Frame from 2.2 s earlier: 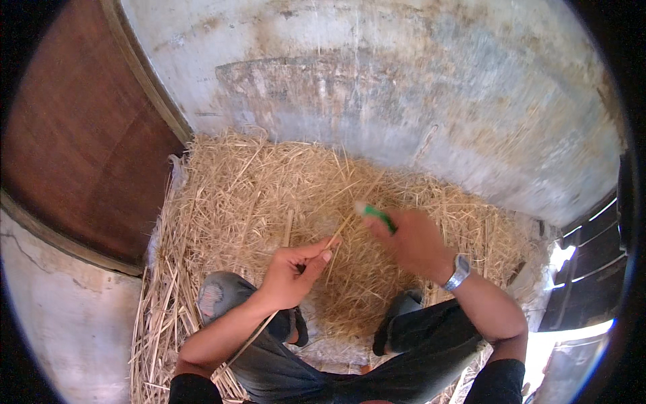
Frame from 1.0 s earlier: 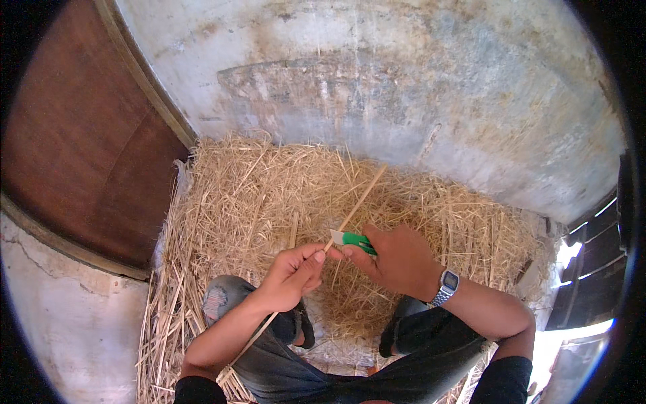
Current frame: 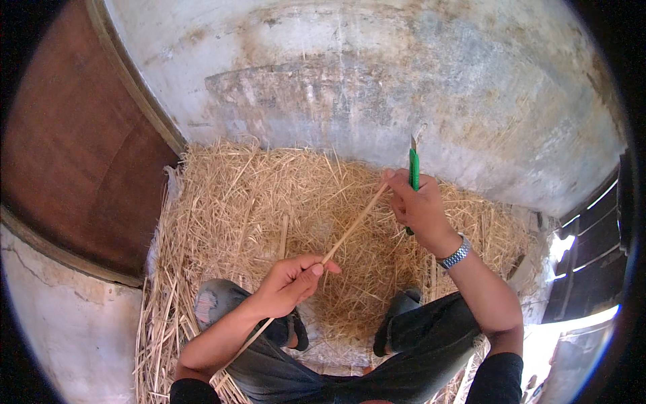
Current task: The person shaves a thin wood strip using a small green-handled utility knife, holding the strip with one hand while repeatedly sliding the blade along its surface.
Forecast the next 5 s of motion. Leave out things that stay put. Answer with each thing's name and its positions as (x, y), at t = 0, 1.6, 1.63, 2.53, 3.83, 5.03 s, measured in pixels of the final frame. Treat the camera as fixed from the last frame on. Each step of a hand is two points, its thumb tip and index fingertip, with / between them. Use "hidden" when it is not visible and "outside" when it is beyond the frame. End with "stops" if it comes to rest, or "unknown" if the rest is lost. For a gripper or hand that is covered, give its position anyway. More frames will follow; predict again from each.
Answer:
thin wood strip: (327, 259) (312, 255) (313, 255) (306, 247) (321, 258) (326, 261)
green utility knife: (414, 180) (406, 166) (415, 162) (345, 232) (382, 207) (400, 199)
left hand: (322, 267)/(338, 269) (306, 266)/(319, 263) (308, 271)/(321, 267) (302, 262)/(315, 262) (307, 270)/(330, 283) (315, 280)/(327, 288)
right hand: (388, 177)/(381, 191) (381, 180)/(394, 187) (393, 166)/(403, 176) (340, 235)/(362, 232) (347, 209)/(346, 214) (368, 200)/(366, 217)

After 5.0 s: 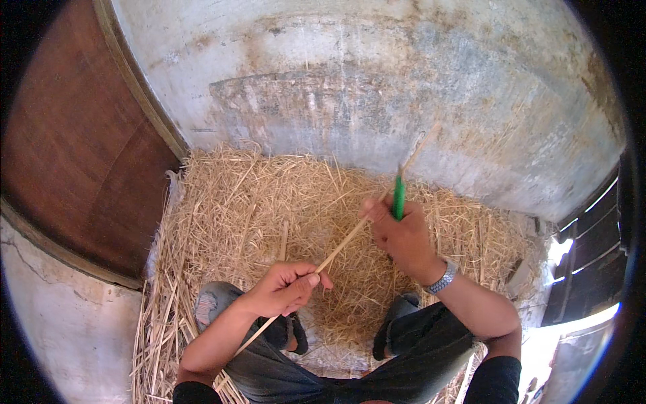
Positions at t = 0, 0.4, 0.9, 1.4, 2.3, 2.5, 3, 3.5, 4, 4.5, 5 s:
thin wood strip: (328, 261) (326, 253) (319, 242) (321, 245) (306, 230) (306, 224) (297, 219) (303, 231) (314, 240) (313, 240) (319, 244)
green utility knife: (399, 201) (369, 219) (382, 190) (386, 185) (334, 221) (336, 214) (328, 205) (333, 222) (434, 139) (345, 229) (419, 170)
left hand: (317, 279)/(329, 287) (316, 273)/(331, 272) (311, 269)/(321, 248) (313, 271)/(323, 249) (306, 243)/(316, 224) (307, 237)/(316, 217) (300, 232)/(308, 213) (303, 243)/(311, 226) (307, 258)/(320, 243) (308, 259)/(320, 243) (302, 269)/(321, 261)
right hand: (369, 202)/(367, 219) (340, 228)/(342, 241) (388, 190)/(387, 211) (389, 188)/(394, 207) (328, 231)/(352, 221) (330, 224)/(353, 215) (322, 216)/(342, 205) (325, 233)/(345, 228) (433, 143)/(432, 162) (342, 231)/(363, 230) (408, 170)/(410, 178)

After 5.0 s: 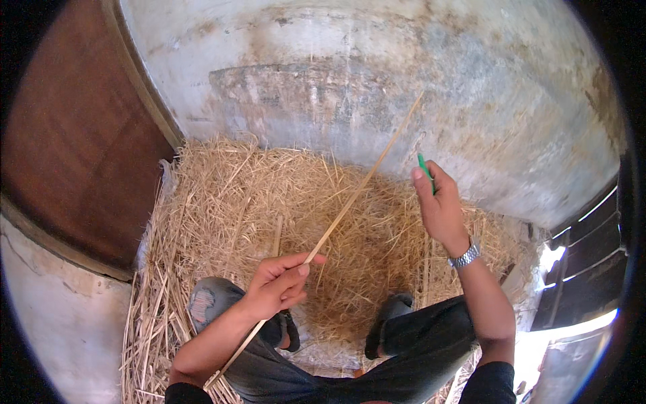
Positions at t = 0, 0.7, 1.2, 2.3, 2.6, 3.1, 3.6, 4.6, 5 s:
thin wood strip: (321, 242) (318, 239) (317, 246) (315, 248) (319, 240) (314, 245) (324, 254) (330, 268) (325, 263)
green utility knife: (426, 171) (348, 249) (349, 236) (465, 147) (364, 225) (350, 235) (421, 164) (451, 159) (409, 185)
left hand: (304, 268)/(322, 259) (312, 261)/(320, 236) (310, 270)/(316, 243) (303, 277)/(312, 251) (308, 262)/(319, 239) (305, 263)/(317, 241) (310, 274)/(322, 250) (317, 290)/(332, 266) (315, 282)/(330, 260)
right hand: (416, 170)/(415, 179) (344, 259)/(362, 251) (343, 251)/(366, 245) (464, 149)/(461, 169) (360, 228)/(380, 231) (349, 232)/(375, 230) (407, 171)/(419, 177) (434, 145)/(424, 152) (381, 192)/(384, 197)

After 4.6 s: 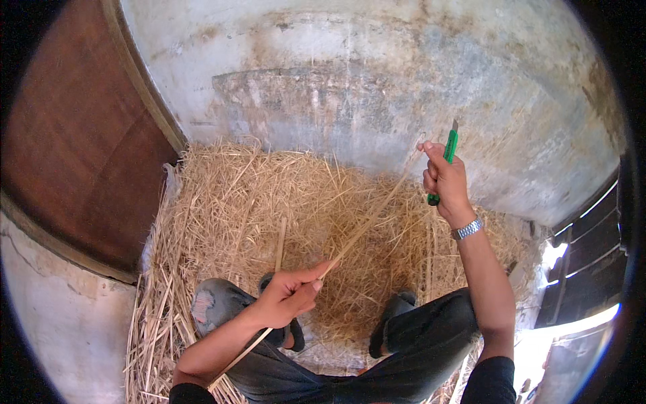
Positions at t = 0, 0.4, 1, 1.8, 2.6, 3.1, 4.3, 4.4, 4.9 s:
thin wood strip: (332, 265) (328, 259) (317, 250) (325, 252) (319, 256) (321, 264) (328, 256) (326, 256) (322, 249)
green utility knife: (447, 158) (407, 183) (379, 197) (393, 187) (404, 182) (431, 150) (377, 213) (363, 223) (397, 186)
left hand: (320, 286)/(335, 263) (318, 278)/(332, 257) (311, 267)/(321, 247) (319, 271)/(329, 250) (312, 269)/(327, 268) (312, 276)/(324, 273) (314, 270)/(333, 272) (315, 268)/(333, 268) (316, 273)/(324, 254)
right hand: (430, 144)/(421, 151) (380, 190)/(383, 195) (371, 204)/(391, 204) (370, 193)/(370, 199) (386, 194)/(402, 199) (420, 152)/(434, 168) (347, 235)/(355, 235) (339, 244)/(346, 242) (386, 187)/(396, 199)

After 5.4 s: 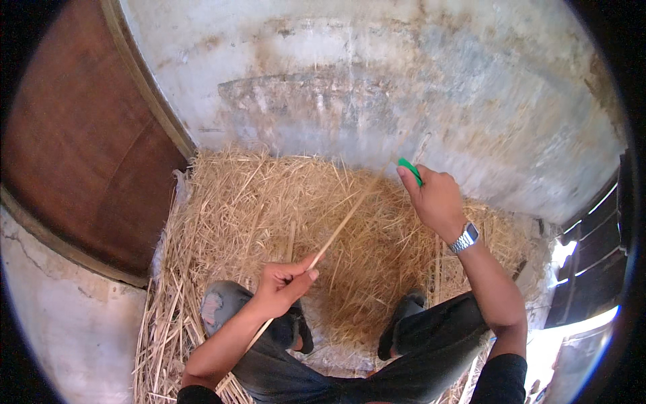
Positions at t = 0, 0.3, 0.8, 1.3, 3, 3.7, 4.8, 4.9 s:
green utility knife: (413, 171) (364, 216) (375, 212) (374, 200) (361, 235) (394, 192) (396, 198) (381, 213)
left hand: (315, 275)/(321, 255) (310, 275)/(314, 254) (315, 273)/(317, 251) (312, 274)/(317, 250) (314, 273)/(315, 257) (315, 278)/(319, 266) stops
right hand: (394, 180)/(411, 187) (354, 227)/(372, 222) (368, 217)/(385, 226) (365, 207)/(385, 209) (352, 244)/(376, 246) (382, 202)/(398, 208) (393, 195)/(405, 199) (373, 219)/(390, 219)

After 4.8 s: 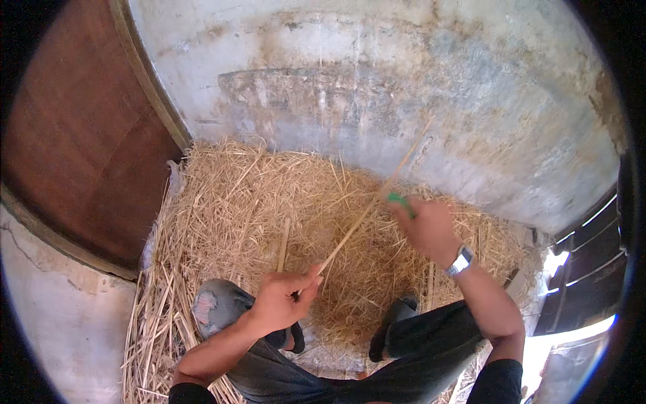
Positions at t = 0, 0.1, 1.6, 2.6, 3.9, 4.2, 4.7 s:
thin wood strip: (331, 258) (331, 255) (341, 251) (345, 244) (350, 227) (333, 218) (343, 232)
green utility knife: (403, 202) (387, 217) (412, 189) (393, 210) (381, 231) (342, 255) (444, 154)
left hand: (319, 284)/(322, 270) (316, 283)/(320, 271) (323, 281)/(325, 268) (323, 277)/(337, 270) (317, 278)/(336, 271) (313, 270)/(326, 260) (314, 287)/(327, 272)
right hand: (400, 199)/(411, 203) (379, 222)/(395, 222) (385, 192)/(387, 207) (357, 224)/(368, 234) (369, 244)/(385, 236) (335, 272)/(361, 261) (436, 156)/(439, 173)

